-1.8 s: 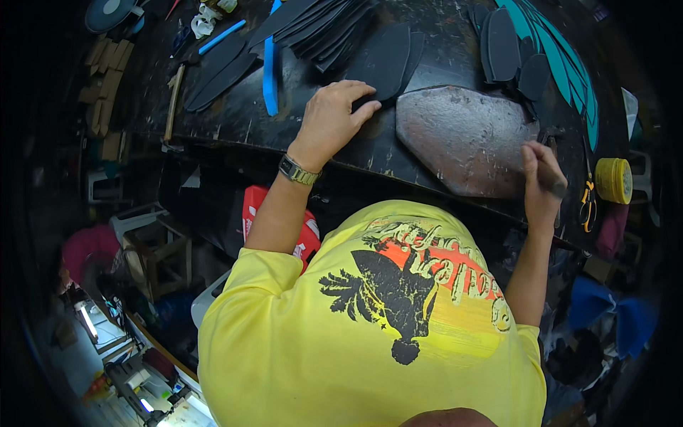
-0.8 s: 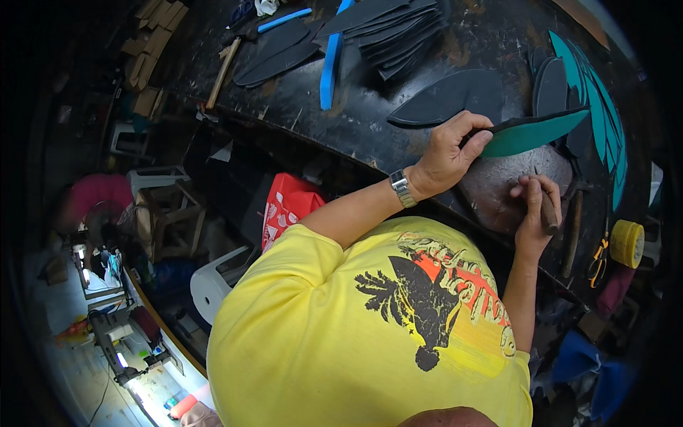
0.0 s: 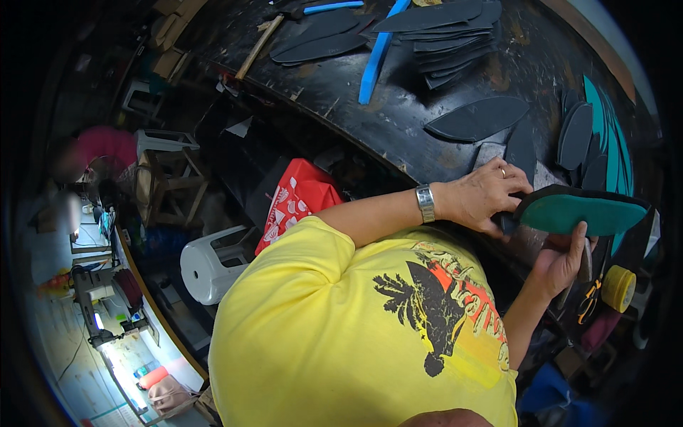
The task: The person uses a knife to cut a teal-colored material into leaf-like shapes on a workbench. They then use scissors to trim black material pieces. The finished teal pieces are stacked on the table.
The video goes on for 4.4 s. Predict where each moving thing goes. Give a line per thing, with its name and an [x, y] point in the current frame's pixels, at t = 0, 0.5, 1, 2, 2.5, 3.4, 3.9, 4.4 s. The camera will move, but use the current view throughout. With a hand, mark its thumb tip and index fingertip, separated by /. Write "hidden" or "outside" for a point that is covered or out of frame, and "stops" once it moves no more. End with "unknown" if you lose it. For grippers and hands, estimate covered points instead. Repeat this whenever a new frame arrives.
wooden-handled awl: [585, 259] [595, 288] [569, 289] [555, 246] [552, 256] [538, 262] [539, 265] [533, 264]
teal and black leaf-shaped piece: [582, 211] [590, 234] [562, 239] [528, 235] [522, 238] stops
teal and black leaf-shaped piece: [520, 149] [500, 89] [487, 124] stops
left hand: [501, 235]/[525, 214] [491, 151]/[518, 158] [520, 242]/[523, 226] [514, 215]/[518, 207] [505, 221]/[517, 216] [504, 219]/[514, 213] [500, 218]/[513, 214] unknown
right hand: [582, 227]/[590, 220] [598, 258]/[597, 256] [565, 259]/[567, 252] [541, 221]/[548, 220] [537, 228]/[539, 230] [522, 236]/[528, 239] stops

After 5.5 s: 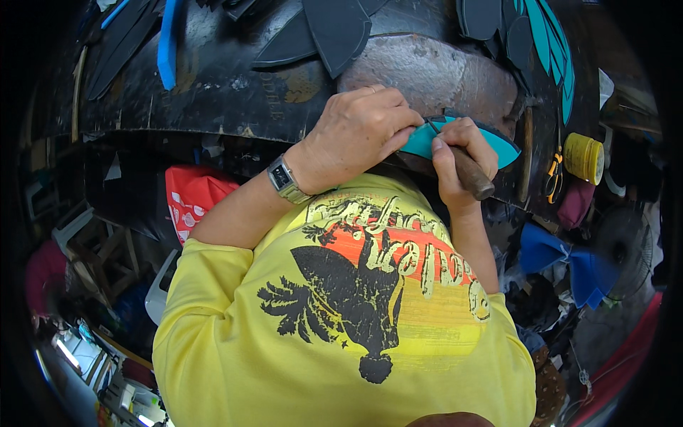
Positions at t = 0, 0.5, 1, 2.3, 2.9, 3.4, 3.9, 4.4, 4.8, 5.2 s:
wooden-handled awl: [467, 171] [463, 173] [472, 171] [455, 164] [471, 162] [468, 165] [450, 171] [455, 170] stops
left hand: [406, 132]/[416, 121] [407, 137]/[412, 122] [403, 137]/[414, 125] [399, 121]/[405, 109] [400, 132]/[400, 122] [398, 130]/[404, 118] [390, 135]/[396, 124] [387, 137]/[392, 127] [385, 142]/[391, 132] [383, 143]/[390, 131]
right hand: [434, 142]/[443, 142] [432, 142]/[440, 142] [437, 143]/[446, 143] [425, 134]/[434, 135] [434, 133]/[443, 136] [428, 138]/[438, 138] [417, 143]/[427, 141] [417, 145]/[426, 144] stops

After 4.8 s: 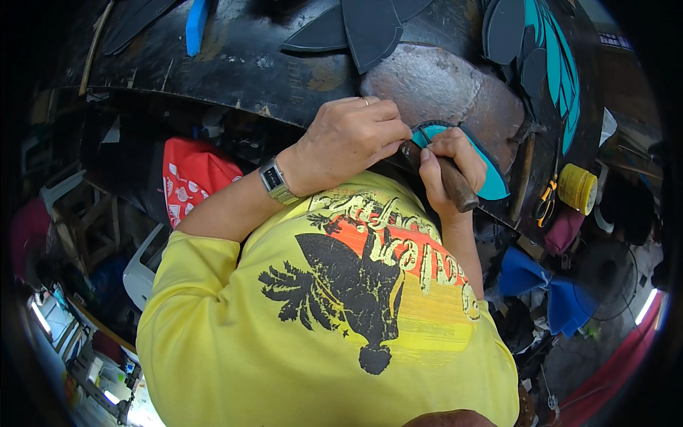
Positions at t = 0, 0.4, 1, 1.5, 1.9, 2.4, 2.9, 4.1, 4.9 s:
wooden-handled awl: [455, 184] [460, 183] [462, 181] [472, 176] [462, 173] [529, 178] [481, 207] [507, 216] [566, 302]
wooden-handled hammer: [525, 171] [525, 171] [525, 171] [525, 171] [525, 171] [529, 154] [470, 150] [502, 166] [601, 265]
teal and black leaf-shaped piece: [459, 152] [460, 152] [461, 151] [454, 149] [459, 152] [468, 157] [455, 149] [465, 158] [529, 153]
left hand: [395, 143]/[403, 135] [393, 144]/[402, 134] [384, 151]/[400, 137] [386, 149]/[399, 137] [393, 154]/[404, 137] [408, 176]/[434, 154] [403, 181]/[435, 153] [417, 177]/[438, 157] [505, 153]/[512, 134]
right hand: [424, 152]/[432, 152] [425, 155]/[433, 154] [426, 155]/[432, 155] [427, 153]/[434, 151] [425, 143]/[433, 143] [520, 161]/[533, 162] [478, 175]/[493, 155] [488, 189]/[510, 162] [572, 256]/[608, 256]

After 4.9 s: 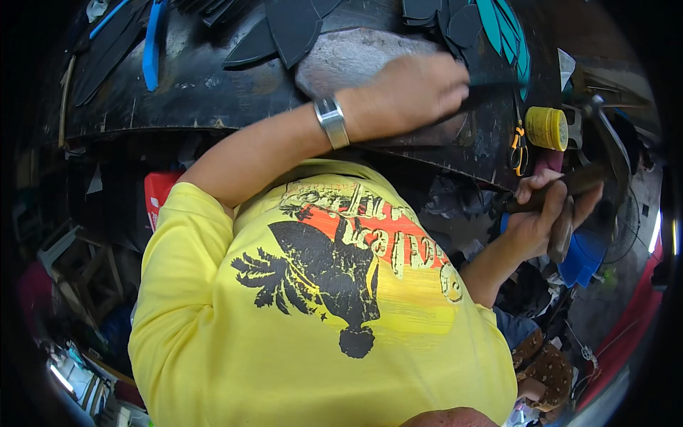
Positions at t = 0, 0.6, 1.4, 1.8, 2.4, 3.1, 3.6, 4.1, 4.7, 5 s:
wooden-handled awl: [561, 230] [474, 194] [467, 164] [474, 131] [438, 114] [442, 115] [478, 133] [559, 174] [462, 115] [455, 121]
wooden-handled hammer: [585, 177] [479, 127] [452, 114] [480, 101] [489, 125] stops
teal and black leaf-shaped piece: [478, 96] [423, 58] [421, 60] [416, 62] [491, 14] [465, 16] stops
teal and black leaf-shaped piece: [293, 25] [293, 25] [293, 25] [293, 25] [292, 13] [291, 0] [456, 6] [419, 101] [403, 108] [410, 112]
left hand: [451, 101]/[454, 82] [414, 54]/[408, 34] [413, 54]/[406, 36] [409, 52]/[405, 40] [474, 6]/outside [299, 58]/[297, 25] [335, 14]/[337, 12] [365, 98]/[359, 87] [384, 95]/[390, 83] [381, 102]/[392, 95]
right hand: [551, 180]/[592, 170] [442, 154]/[469, 123] [447, 143]/[462, 117] [466, 114]/[481, 97] [430, 97]/[443, 80] [431, 97]/[443, 81] [468, 103]/[470, 87] [558, 123]/[552, 105] [434, 87]/[423, 82] [421, 98]/[427, 103]

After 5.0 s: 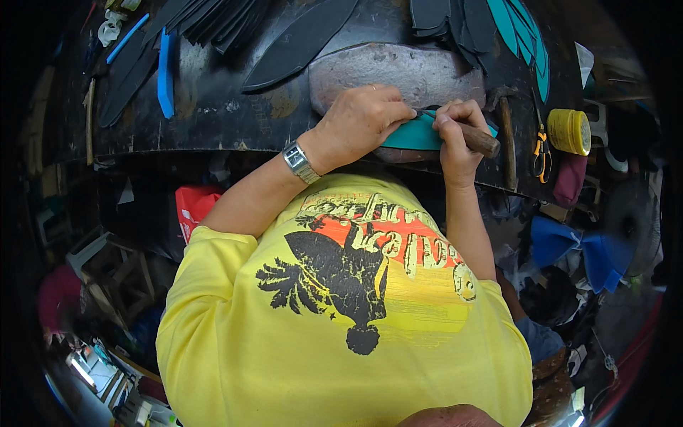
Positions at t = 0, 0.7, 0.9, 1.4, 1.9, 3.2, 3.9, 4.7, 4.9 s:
wooden-handled awl: [474, 138] [454, 144] [437, 153] [448, 152] stops
left hand: [399, 121]/[409, 114] [392, 122]/[398, 112] [392, 125]/[398, 116] [390, 125]/[398, 116] [390, 125]/[398, 115] [385, 133]/[384, 124] [389, 135]/[386, 126] [382, 137]/[386, 126] [383, 135]/[387, 125]
right hand: [438, 115]/[445, 120] [418, 120]/[428, 125] [414, 125]/[424, 128] [417, 124]/[426, 127] [413, 126]/[424, 129] [408, 131]/[417, 132] stops

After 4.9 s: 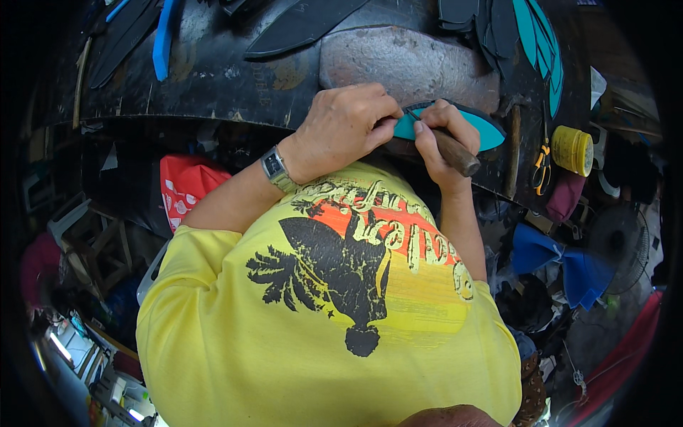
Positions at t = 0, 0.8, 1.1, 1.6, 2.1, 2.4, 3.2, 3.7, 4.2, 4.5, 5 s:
wooden-handled awl: [454, 151] [440, 143] [450, 144] [455, 143] [452, 144] [451, 145] [449, 148] [443, 149] [441, 149] [453, 149] [445, 150]
left hand: [390, 123]/[396, 113] [396, 106]/[395, 96] [394, 110]/[399, 101] [395, 111]/[400, 101] [396, 107]/[396, 99] [397, 105]/[397, 96] [393, 115]/[397, 104] [387, 114]/[391, 103] [387, 116]/[390, 105] [388, 113]/[390, 103] [385, 118]/[381, 105]

